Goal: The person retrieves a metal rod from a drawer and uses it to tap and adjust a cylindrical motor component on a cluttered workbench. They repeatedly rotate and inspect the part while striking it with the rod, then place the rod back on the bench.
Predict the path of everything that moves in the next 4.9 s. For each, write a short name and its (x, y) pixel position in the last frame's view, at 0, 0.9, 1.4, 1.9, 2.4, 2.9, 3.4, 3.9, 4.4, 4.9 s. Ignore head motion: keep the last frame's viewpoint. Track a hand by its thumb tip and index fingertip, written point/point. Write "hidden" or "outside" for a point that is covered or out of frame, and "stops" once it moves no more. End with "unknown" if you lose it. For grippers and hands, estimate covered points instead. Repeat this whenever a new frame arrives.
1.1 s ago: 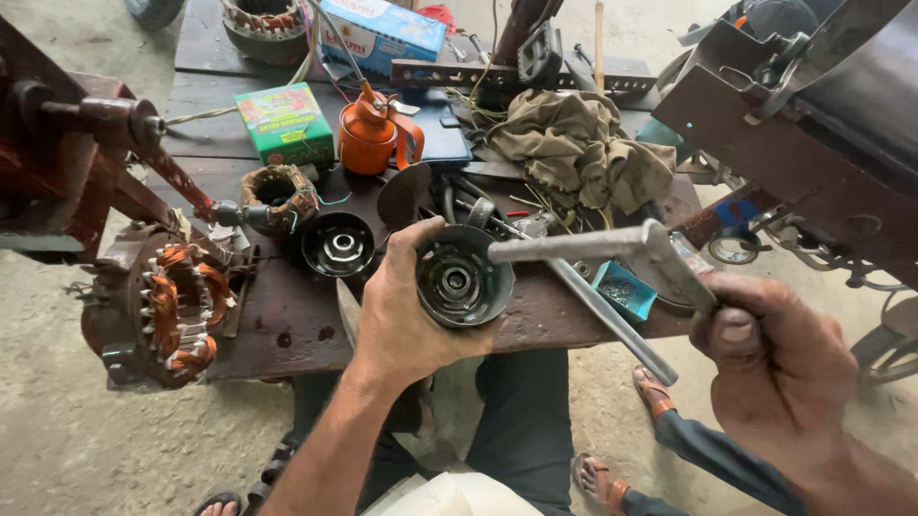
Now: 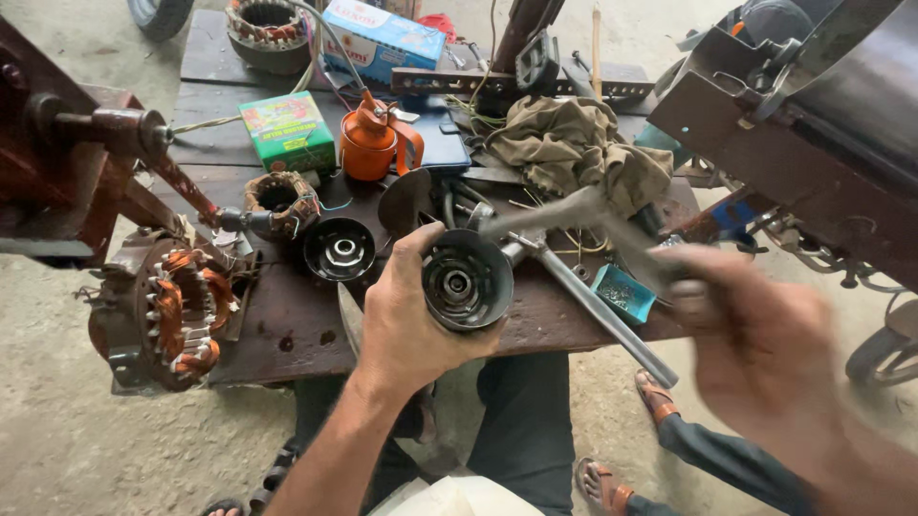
L-shaped metal rod: (594, 209) (738, 128) (525, 229) (557, 207) (738, 119) (523, 230) (537, 228) (544, 216) (570, 236) (531, 269)
left hand: (500, 311)/(438, 226) (504, 303)/(432, 231) (504, 305)/(432, 231) (503, 301)/(430, 230) (500, 307)/(428, 234) (501, 303)/(432, 233) (501, 308)/(430, 231) (500, 309)/(429, 234) (477, 337)/(441, 213) (513, 331)/(418, 238)
right hand: (685, 296)/(669, 258) (719, 259)/(698, 233) (615, 292)/(600, 268) (649, 281)/(626, 264) (758, 260)/(727, 227) (635, 295)/(615, 283) (629, 288)/(613, 263) (645, 297)/(628, 275) (654, 309)/(640, 286) (616, 337)/(605, 307)

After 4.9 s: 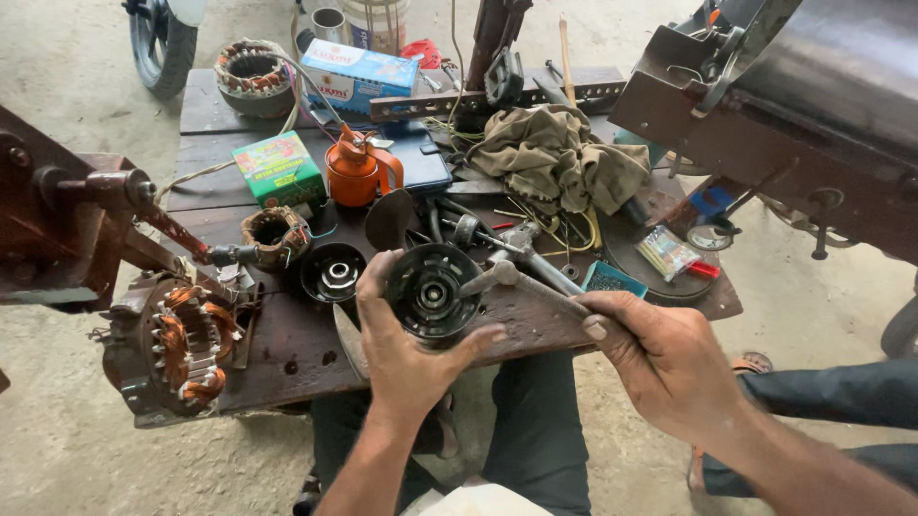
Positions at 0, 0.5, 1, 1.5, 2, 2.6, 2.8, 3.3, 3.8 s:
round black metal motor cover: (433, 291) (444, 300) (442, 297) (410, 315) (337, 346) (301, 357) (307, 358) stops
L-shaped metal rod: (508, 272) (500, 271) (566, 227) (531, 260) (506, 321) (507, 323) (507, 323) (507, 323) hidden
phone in blue flip case: (415, 159) (415, 159) (415, 159) (415, 159) (415, 159) (415, 159) (416, 161) (518, 237) (501, 357)
left hand: (497, 334)/(394, 256) (470, 348)/(409, 224) (470, 345)/(417, 230) (451, 353)/(379, 250) (370, 363)/(296, 316) (343, 363)/(269, 339) (347, 367)/(279, 337) (425, 413)/(391, 355) (456, 381)/(427, 324)
right hand: (592, 328)/(580, 301) (590, 321)/(577, 291) (620, 273)/(606, 242) (592, 307)/(591, 287) (514, 302)/(518, 285) (433, 211)/(427, 168) (437, 189)/(431, 157) (552, 295)/(553, 261) (519, 403)/(550, 305)

